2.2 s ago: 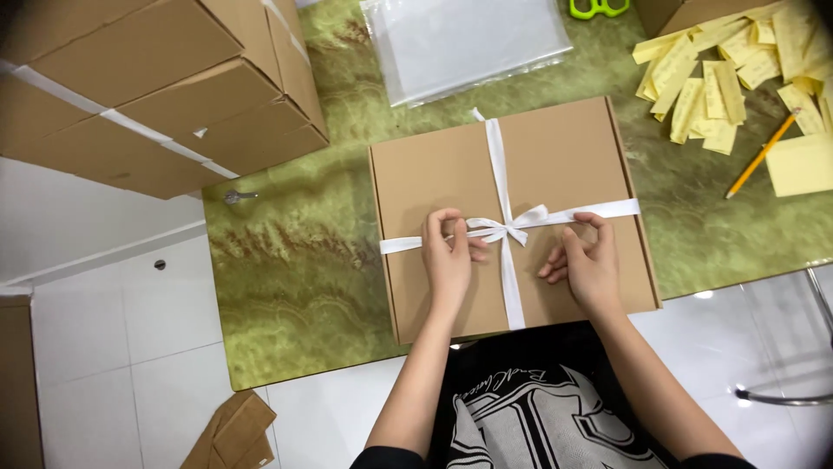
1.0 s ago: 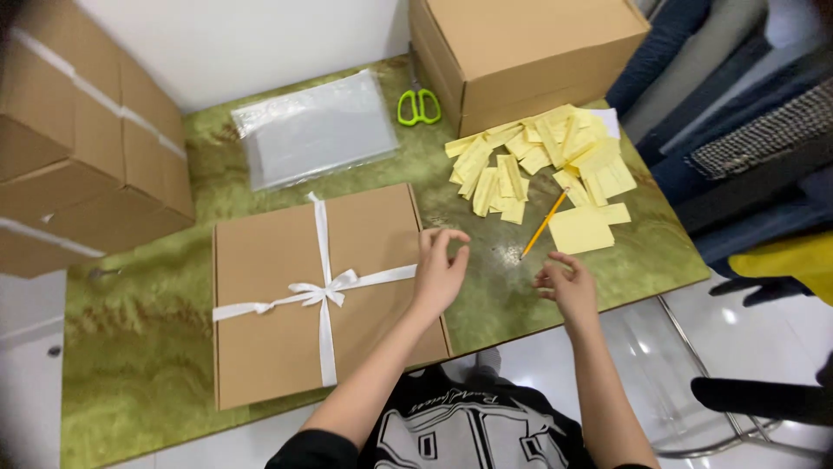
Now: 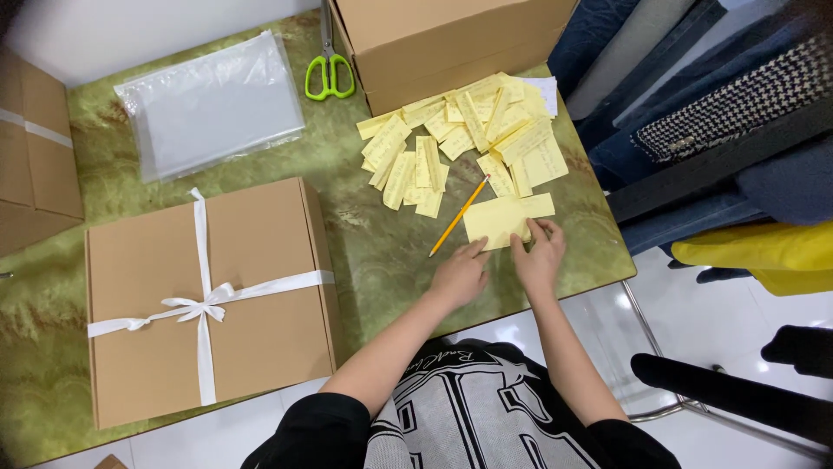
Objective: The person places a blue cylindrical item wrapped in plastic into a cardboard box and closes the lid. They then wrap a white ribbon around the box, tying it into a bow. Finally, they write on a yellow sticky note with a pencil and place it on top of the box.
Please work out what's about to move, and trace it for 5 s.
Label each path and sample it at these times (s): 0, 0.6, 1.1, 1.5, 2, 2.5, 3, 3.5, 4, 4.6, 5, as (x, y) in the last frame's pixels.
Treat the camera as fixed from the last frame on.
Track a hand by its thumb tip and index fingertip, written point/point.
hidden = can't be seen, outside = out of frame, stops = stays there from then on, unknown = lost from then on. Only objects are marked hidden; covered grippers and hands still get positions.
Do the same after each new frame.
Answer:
left hand: (485, 275)/(487, 255) (504, 248)/(503, 225) (507, 245)/(505, 224) (510, 241)/(502, 225) (501, 233)/(499, 226) (506, 237)/(499, 234) (499, 245)/(500, 237) (503, 250)/(506, 223) (500, 248)/(511, 229) stops
right hand: (513, 236)/(529, 219) (528, 244)/(528, 227) (521, 243)/(526, 239) (521, 236)/(524, 236) (525, 233)/(529, 234) (554, 206)/(563, 195) (541, 174)/(565, 169) (536, 243)/(546, 234) (521, 244)/(528, 236) (526, 237)/(529, 229) (520, 239)/(528, 234)

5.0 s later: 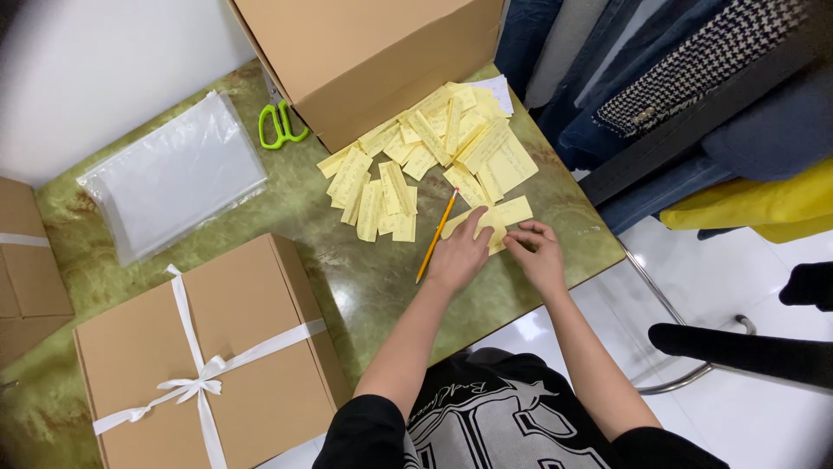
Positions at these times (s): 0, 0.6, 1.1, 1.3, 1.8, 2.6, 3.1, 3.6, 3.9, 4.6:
orange pencil: (436, 236) (436, 236) (436, 236) (436, 236) (439, 239) (478, 248) (450, 262) (434, 265) (393, 264) (394, 268)
single yellow sticky note: (475, 233) (474, 227) (475, 217) (476, 215) (472, 231) (485, 247) (390, 248) (272, 318) (246, 350) (299, 343)
yellow sticky note pad: (475, 236) (475, 236) (475, 236) (475, 236) (475, 236) (475, 236) (475, 236) (475, 236) (438, 233) (462, 220)
left hand: (483, 248)/(487, 233) (482, 240)/(480, 239) (486, 235)/(488, 233) (484, 235)/(487, 231) (476, 244)/(484, 238) (468, 247)/(451, 232) (369, 244)/(359, 231) (251, 322)/(246, 306) (231, 346)/(229, 330) (277, 336)/(279, 319)
right hand: (503, 241)/(510, 234) (490, 251)/(489, 237) (486, 249)/(491, 240) (486, 247)/(493, 236) (491, 226)/(491, 212) (509, 236)/(505, 231) (453, 253)/(457, 271) (438, 258)/(456, 262) (427, 258)/(429, 263) (438, 264)/(450, 254)

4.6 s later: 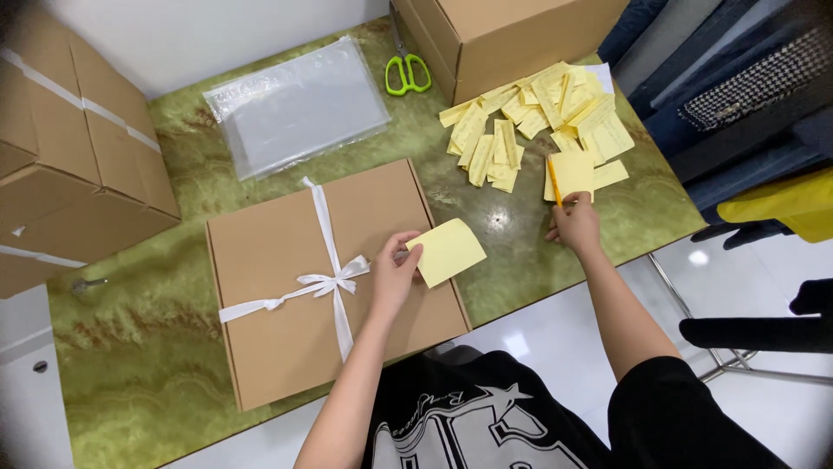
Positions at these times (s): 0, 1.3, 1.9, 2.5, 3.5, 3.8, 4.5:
cardboard box with white ribbon bow: (335, 284) (335, 284) (344, 269) (351, 248) stops
orange pencil: (556, 186) (541, 173) (444, 254) (453, 215) (433, 237) (417, 227) (409, 232)
single yellow sticky note: (446, 251) (467, 211) (353, 210) (415, 255) (403, 255) stops
left hand: (419, 247)/(418, 234) (452, 219)/(449, 224) (323, 221)/(317, 210) (398, 259)/(385, 247) (412, 298)/(406, 278) (409, 296)/(393, 269) (393, 282)/(384, 266)
right hand: (556, 208)/(565, 202) (542, 179)/(532, 185) (441, 244)/(453, 220) (445, 198)/(449, 173) (403, 234)/(398, 232) (392, 242)/(390, 235) (396, 248)/(394, 248)

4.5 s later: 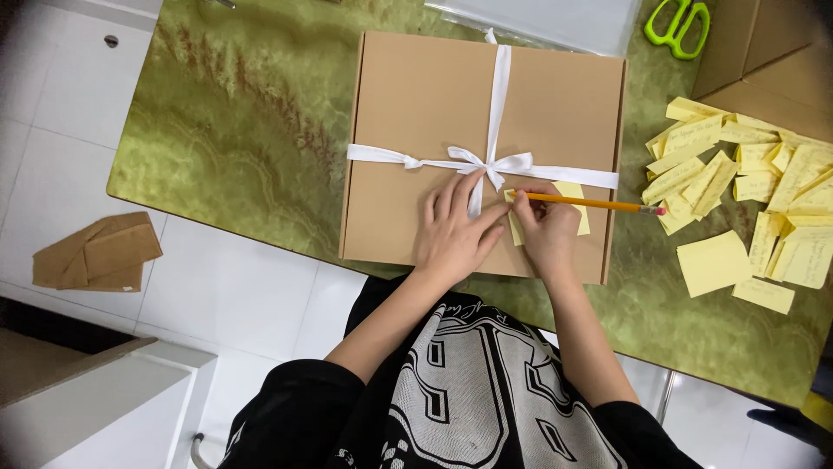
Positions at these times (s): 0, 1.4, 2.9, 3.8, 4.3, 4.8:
orange pencil: (584, 202) (588, 209) (624, 208) (630, 243) (620, 224) (618, 226)
left hand: (501, 227)/(506, 206) (494, 222)/(503, 210) (494, 220)/(505, 207) (499, 234)/(509, 224) stops
right hand: (522, 195)/(519, 194) (527, 196)/(523, 196) (553, 189)/(549, 186) (581, 193)/(579, 187) (543, 190)/(547, 183) (543, 193)/(545, 186)

